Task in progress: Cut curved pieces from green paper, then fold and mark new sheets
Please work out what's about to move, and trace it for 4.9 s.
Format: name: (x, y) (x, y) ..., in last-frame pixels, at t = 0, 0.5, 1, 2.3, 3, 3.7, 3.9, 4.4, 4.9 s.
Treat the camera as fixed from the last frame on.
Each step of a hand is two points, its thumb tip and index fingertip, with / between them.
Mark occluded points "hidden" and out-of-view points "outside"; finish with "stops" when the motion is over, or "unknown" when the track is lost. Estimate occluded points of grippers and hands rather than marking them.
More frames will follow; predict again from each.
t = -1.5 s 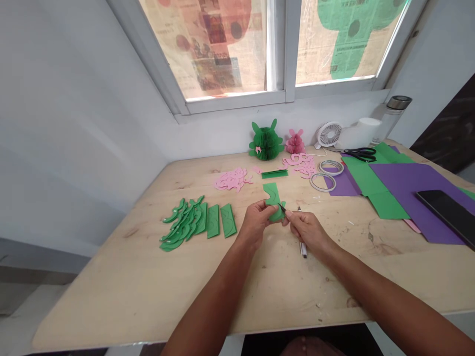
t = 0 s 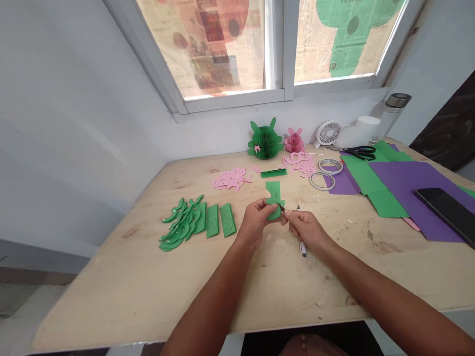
left hand: (280, 205)/(278, 208) (281, 207)/(279, 210) (281, 208)/(278, 211) (277, 205)/(270, 212) stops

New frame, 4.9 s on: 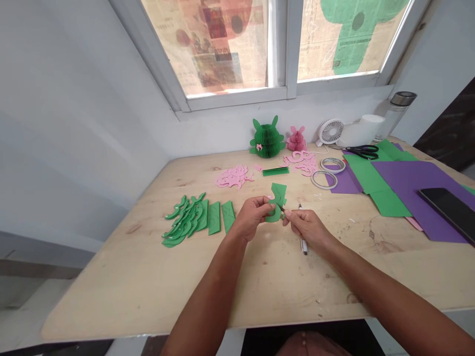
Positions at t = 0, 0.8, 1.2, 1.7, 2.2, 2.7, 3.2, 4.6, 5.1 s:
folded green paper piece: (278, 200) (273, 198) (283, 199) (288, 205) (286, 207) (285, 208) (282, 201) (276, 197) (278, 197)
small thread snips: (284, 210) (285, 207) (304, 200) (302, 202) (300, 204) (300, 203) (302, 196) (290, 209) (293, 212)
left hand: (279, 206)/(269, 211) (275, 202)/(266, 205) (286, 205)/(275, 209) (287, 206)/(282, 209) (288, 210)/(281, 211) (287, 211)/(283, 213) (281, 202)/(276, 206) (275, 199)/(272, 203) (279, 200)/(277, 202)
right hand: (284, 211)/(285, 226) (286, 207)/(285, 223) (294, 202)/(291, 206) (292, 207)/(294, 212) (291, 209)/(293, 214) (290, 211)/(291, 211) (300, 200)/(294, 208) (292, 206)/(299, 229) (291, 205)/(298, 229)

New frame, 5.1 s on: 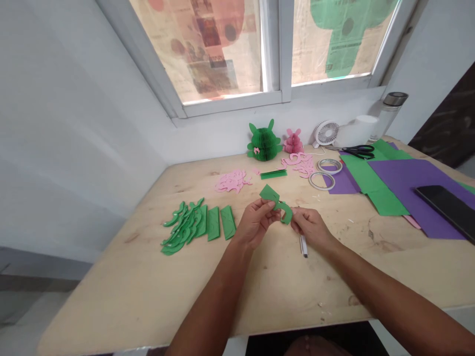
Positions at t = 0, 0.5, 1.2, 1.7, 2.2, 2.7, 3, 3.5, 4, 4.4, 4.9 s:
right hand: (289, 208)/(297, 231) (289, 209)/(298, 231) (289, 208)/(292, 228) (289, 209)/(297, 228) (288, 209)/(288, 226) (288, 208)/(286, 223) stops

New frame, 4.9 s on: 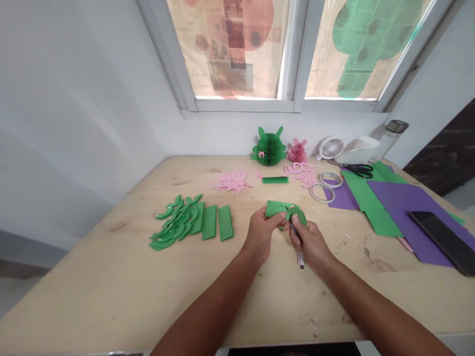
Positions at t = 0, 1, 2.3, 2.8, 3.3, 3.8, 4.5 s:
right hand: (293, 215)/(287, 230) (290, 218)/(286, 233) (287, 222)/(285, 233) (288, 221)/(285, 233) (286, 223)/(286, 238) stops

